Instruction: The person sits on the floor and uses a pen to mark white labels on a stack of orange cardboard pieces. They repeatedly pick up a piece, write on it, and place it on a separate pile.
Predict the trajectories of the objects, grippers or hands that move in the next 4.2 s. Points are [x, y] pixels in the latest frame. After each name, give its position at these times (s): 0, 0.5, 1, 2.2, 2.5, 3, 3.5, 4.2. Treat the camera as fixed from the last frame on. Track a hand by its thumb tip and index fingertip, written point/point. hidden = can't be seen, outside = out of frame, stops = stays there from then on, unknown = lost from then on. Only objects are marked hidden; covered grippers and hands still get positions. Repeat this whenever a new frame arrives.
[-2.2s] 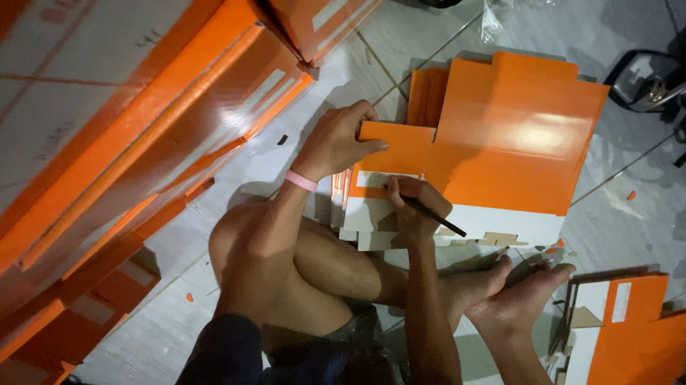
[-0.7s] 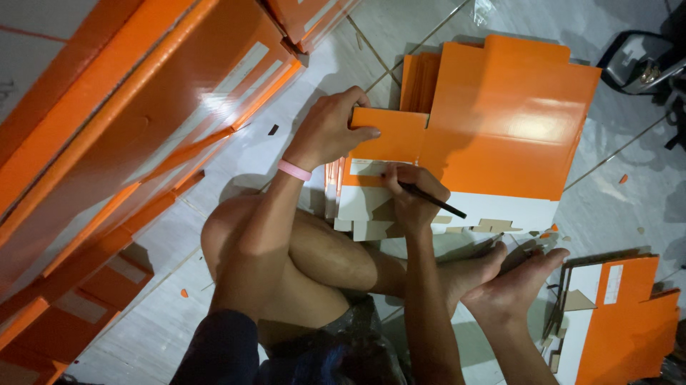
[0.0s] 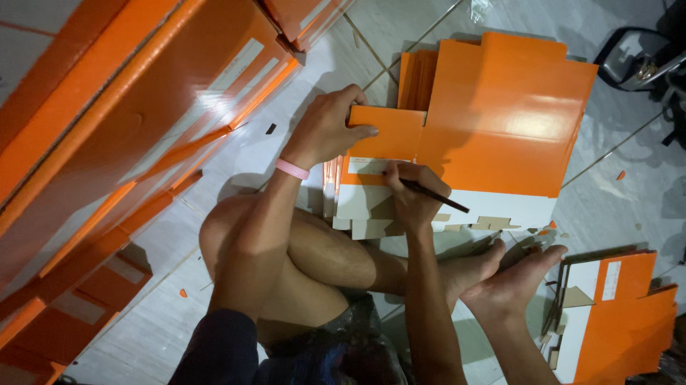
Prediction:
black pen: [431, 194] [435, 194] [432, 194] [449, 198] [451, 197] [502, 231] [468, 246] [529, 258]
flat orange cardboard box blank: [480, 137] [480, 137] [480, 137] [480, 137] [477, 142] [527, 159] [514, 163] [514, 163]
left hand: [374, 131]/[359, 114] [378, 130]/[363, 108] [375, 130]/[359, 111] [377, 135]/[361, 112] [371, 127]/[361, 112] [422, 173]/[432, 140] [384, 177]/[385, 130] [385, 182]/[404, 126]
right hand: [570, 252]/[512, 208] [570, 247]/[512, 205] [571, 251]/[510, 208] [573, 254]/[517, 210] [572, 253]/[517, 210] [571, 252]/[497, 214] [548, 246]/[495, 216] [573, 264]/[516, 230]

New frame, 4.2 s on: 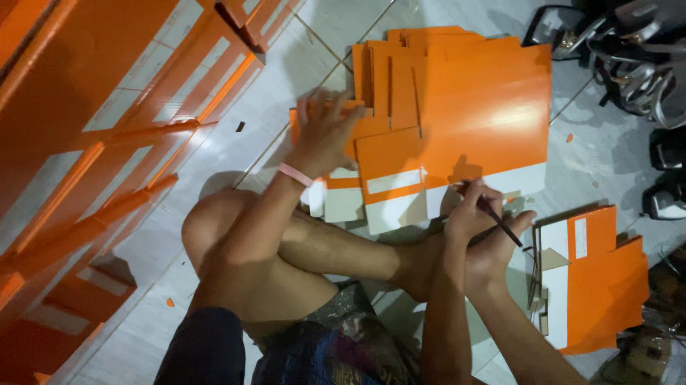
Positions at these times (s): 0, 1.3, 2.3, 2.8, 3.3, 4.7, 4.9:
black pen: [496, 219] [502, 211] [399, 199] [398, 198] [403, 196] stops
flat orange cardboard box blank: [466, 139] [499, 150] stops
flat orange cardboard box blank: [405, 102] [426, 116] stops
left hand: [355, 167]/[364, 111] [353, 168]/[356, 120] [365, 144]/[359, 107] stops
right hand: [535, 218]/[481, 195] [554, 230]/[487, 186] [359, 168]/[365, 175] [359, 169]/[366, 176] [365, 168]/[370, 173] stops

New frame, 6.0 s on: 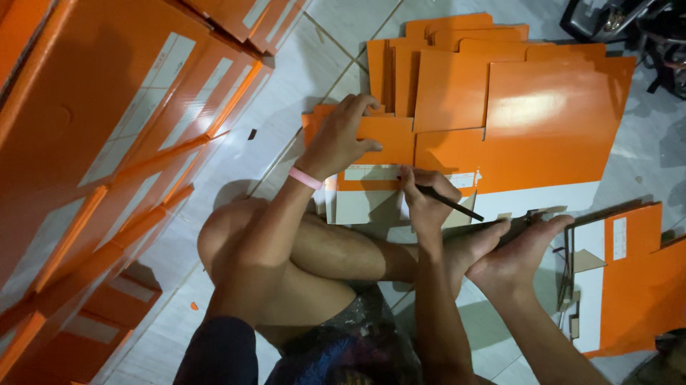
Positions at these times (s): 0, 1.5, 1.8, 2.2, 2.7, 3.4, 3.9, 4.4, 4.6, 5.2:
black pen: [447, 201] [471, 210] [459, 210] [404, 194] [405, 196] [411, 192] [412, 192] [414, 189] [412, 190] [421, 189]
flat orange cardboard box blank: [452, 111] [487, 121] [512, 109] stops
left hand: [380, 147]/[374, 107] [374, 147]/[382, 107] [395, 150]/[398, 107] [347, 133]/[333, 117] stops
right hand: [407, 167]/[409, 180] [440, 177]/[439, 194] [416, 178]/[420, 188] [363, 169]/[369, 172] [365, 170]/[372, 177] [369, 169]/[375, 173] [372, 169]/[377, 172] stops

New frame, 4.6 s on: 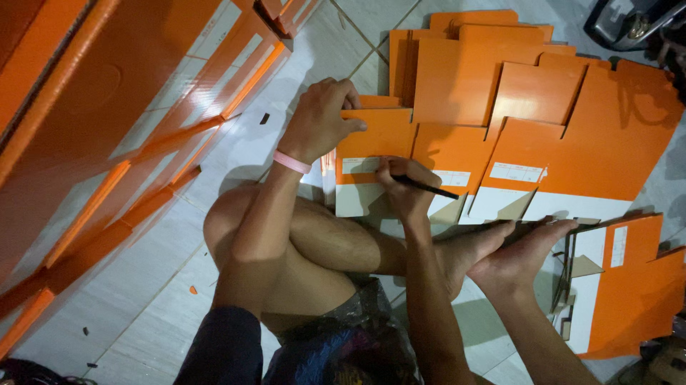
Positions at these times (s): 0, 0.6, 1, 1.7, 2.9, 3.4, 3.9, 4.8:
black pen: [421, 186] [430, 185] [421, 185] [434, 191] [480, 211] [459, 210] [444, 214] [410, 194]
flat orange cardboard box blank: [454, 108] [454, 108] [454, 108] [454, 108] [490, 112] [521, 119] stops
left hand: [365, 128]/[350, 109] [364, 128]/[350, 109] [364, 127]/[350, 109] [363, 126]/[350, 108] [379, 135]/[376, 110] [408, 128]/[397, 97] [375, 133]/[373, 102] [370, 128]/[372, 114]
right hand: [382, 161]/[387, 166] [384, 161]/[390, 165] [383, 160]/[389, 167] [397, 162]/[402, 170] [450, 177]/[451, 193] [419, 177]/[420, 181] [408, 186]/[409, 194] [372, 163]/[378, 170]

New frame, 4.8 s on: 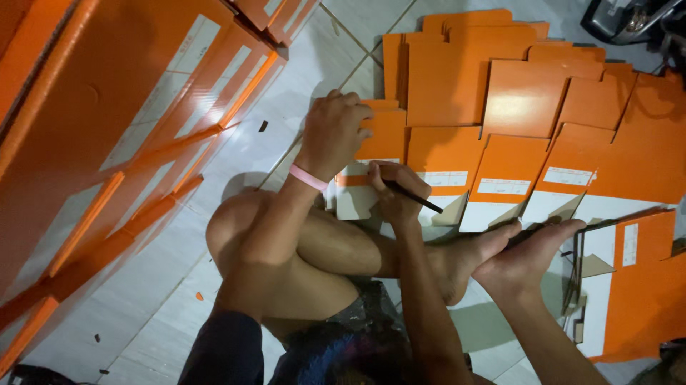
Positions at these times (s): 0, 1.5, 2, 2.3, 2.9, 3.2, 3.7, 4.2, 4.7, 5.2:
black pen: [411, 196] [420, 190] [419, 188] [423, 187] [422, 186] [418, 186] [434, 193] [433, 192] [455, 192] [648, 184]
flat orange cardboard box blank: [637, 156] [637, 156] [637, 156] [637, 156] [637, 156] [637, 156] [637, 156] [637, 156] [637, 156] [616, 149]
flat orange cardboard box blank: [447, 108] [447, 108] [447, 108] [447, 108] [447, 108] [447, 108] [447, 108] [447, 108] [447, 108] [474, 101]
left hand: [368, 132]/[369, 117] [372, 138]/[370, 111] [371, 137]/[370, 111] [371, 139]/[369, 111] [372, 140]/[370, 112] [371, 139]/[370, 111] [368, 142]/[369, 113] [367, 143]/[368, 113] [362, 142]/[361, 113] [365, 153]/[331, 120]
right hand: [371, 166]/[377, 173] [381, 163]/[385, 168] [383, 161]/[387, 170] [382, 162]/[387, 168] [384, 161]/[390, 169] [381, 163]/[388, 170] [398, 162]/[402, 170] [397, 162]/[403, 173] [428, 164]/[426, 169] [651, 161]/[655, 180]

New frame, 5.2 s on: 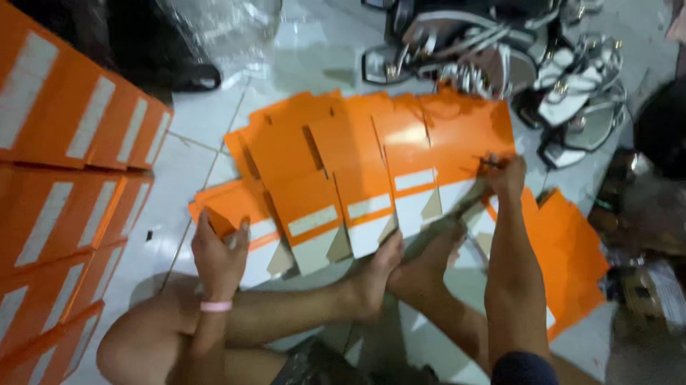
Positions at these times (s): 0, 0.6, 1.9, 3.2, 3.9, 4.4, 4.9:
black pen: [493, 163] [499, 151] [493, 165] [476, 155] [444, 186] [489, 201] [558, 222]
flat orange cardboard box blank: [459, 148] [455, 144] [349, 174] [388, 166] [377, 207] [493, 199] [554, 236]
left hand: [249, 224]/[211, 209] [222, 209]/[189, 202] [251, 201]/[236, 183] [270, 261]/[230, 226] [245, 242]/[219, 229] [317, 246]/[304, 211] [244, 219]/[199, 183]
right hand: [483, 146]/[495, 157] [488, 143]/[499, 151] [479, 148]/[494, 144] [477, 143]/[466, 125] [454, 196]/[441, 195] [566, 204]/[540, 201] [447, 207]/[422, 192]

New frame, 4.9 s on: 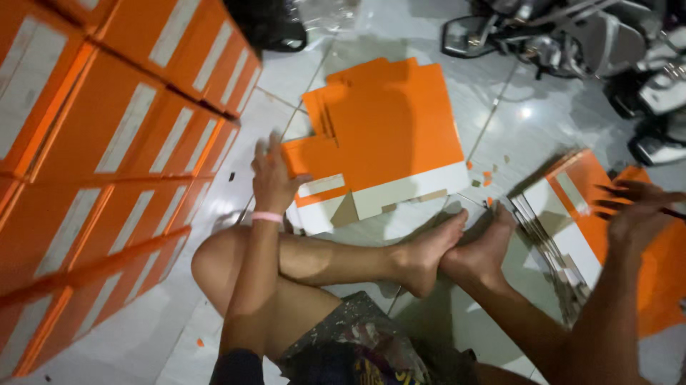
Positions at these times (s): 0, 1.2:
black pen: [648, 203] [378, 201]
left hand: [310, 178]/[276, 139] [317, 166]/[290, 142]
right hand: [519, 180]/[494, 163] [474, 185]/[442, 188]

